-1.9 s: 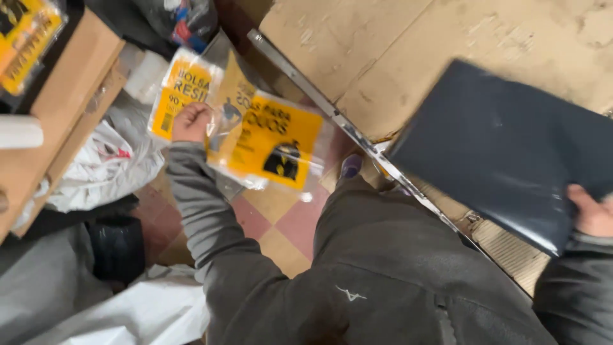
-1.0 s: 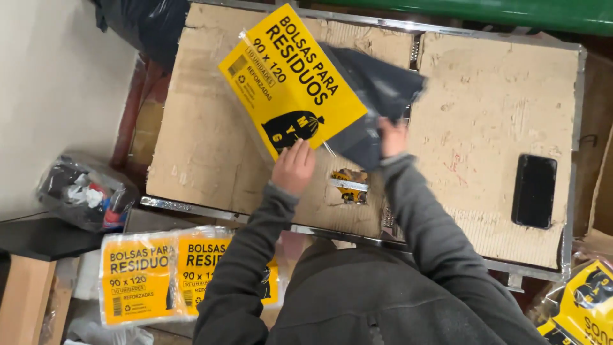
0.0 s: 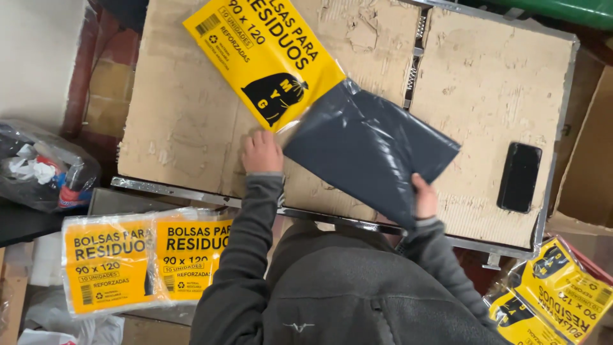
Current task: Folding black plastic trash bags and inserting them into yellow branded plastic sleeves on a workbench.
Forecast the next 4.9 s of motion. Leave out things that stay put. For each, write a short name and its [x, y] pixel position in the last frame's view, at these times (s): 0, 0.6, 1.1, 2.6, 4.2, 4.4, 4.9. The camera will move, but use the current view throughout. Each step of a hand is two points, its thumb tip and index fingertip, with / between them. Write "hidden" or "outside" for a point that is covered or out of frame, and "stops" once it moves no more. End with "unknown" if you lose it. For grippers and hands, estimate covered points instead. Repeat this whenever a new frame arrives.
yellow printed plastic sleeve: [265, 59] [269, 35] [332, 107] outside [602, 123] stops
black plastic trash bag: [372, 151] [321, 161] [363, 191] hidden hidden hidden hidden
black plastic trash bag: hidden hidden hidden hidden [415, 70] [445, 22] [413, 40]
left hand: [274, 144]/[268, 139] [247, 126]/[241, 110] [302, 195]/[314, 181] outside unknown
right hand: [417, 174]/[408, 174] [353, 95]/[356, 89] [407, 181]/[408, 179] outside [535, 190]/[530, 187] [563, 139]/[553, 136] [510, 137]/[508, 144]

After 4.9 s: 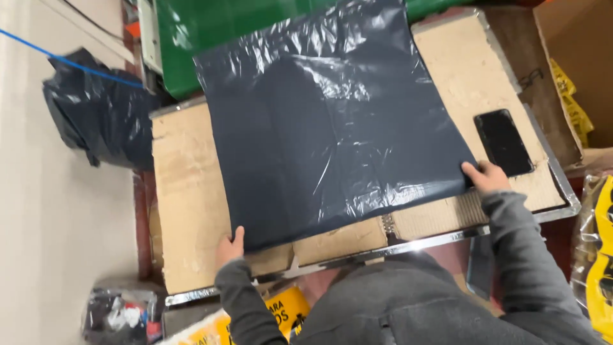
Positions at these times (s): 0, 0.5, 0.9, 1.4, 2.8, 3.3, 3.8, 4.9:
black plastic trash bag: [330, 129] [328, 157] [318, 137] [339, 138] [364, 174] [375, 179] [373, 186] [414, 177]
left hand: [240, 227]/[230, 235] [244, 225]/[229, 230] [327, 134]/[315, 109] [241, 103]/[266, 106] [260, 254]/[262, 244] [310, 201]/[295, 178] [309, 247]/[307, 241] [351, 188]/[341, 192]
right hand: [464, 164]/[472, 167] [460, 182]/[473, 177] [384, 74]/[396, 55] [418, 56]/[420, 47] [469, 197]/[468, 187] [393, 170]/[403, 141] [340, 248]/[333, 219] [426, 204]/[404, 204]

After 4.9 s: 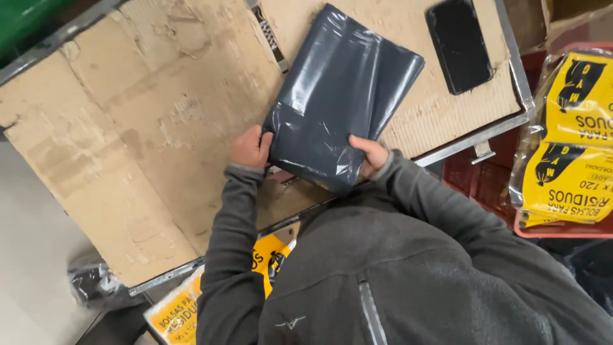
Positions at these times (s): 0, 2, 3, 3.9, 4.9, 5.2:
black plastic trash bag: [340, 101] [205, 223] [226, 299] [241, 171] [226, 226] [234, 229]
yellow printed plastic sleeve: hidden [172, 337] outside [94, 241] [91, 202] [93, 212]
left hand: [271, 133]/[261, 139] [220, 299]/[202, 317] [202, 334]/[203, 334] [190, 219]/[184, 220] [163, 233]/[159, 235] [168, 241]/[149, 233]
right hand: [357, 132]/[335, 134] [204, 208]/[196, 195] [219, 276]/[213, 270] [277, 172]/[263, 151] [288, 251]/[293, 250] [208, 168]/[209, 160]

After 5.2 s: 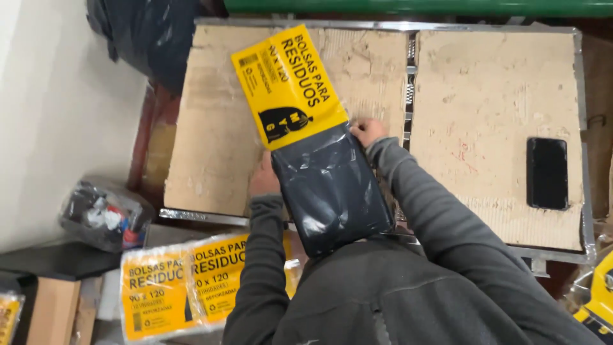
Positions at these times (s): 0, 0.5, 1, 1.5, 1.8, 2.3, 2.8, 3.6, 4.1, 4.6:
black plastic trash bag: [330, 190] [364, 220] hidden hidden hidden hidden hidden hidden hidden hidden
yellow printed plastic sleeve: [289, 88] [327, 154] [392, 159] outside outside outside outside outside outside hidden
black plastic trash bag: hidden hidden hidden outside outside [390, 45] [382, 78] [400, 108] [394, 95] [391, 100]
left hand: [270, 166]/[266, 149] [311, 238]/[318, 216] [398, 182]/[407, 174] [340, 15]/[362, 22] [331, 27]/[343, 24] [256, 183]/[256, 173] outside [269, 180]/[255, 178] [386, 110]/[383, 81] [282, 43]/[304, 56]
right hand: [354, 127]/[356, 124] [398, 201]/[403, 201] [477, 184]/[483, 152] outside outside [499, 108]/[525, 88] [562, 97]/[552, 91] [504, 213]/[521, 211] [470, 63]/[487, 41] [504, 49]/[511, 36]

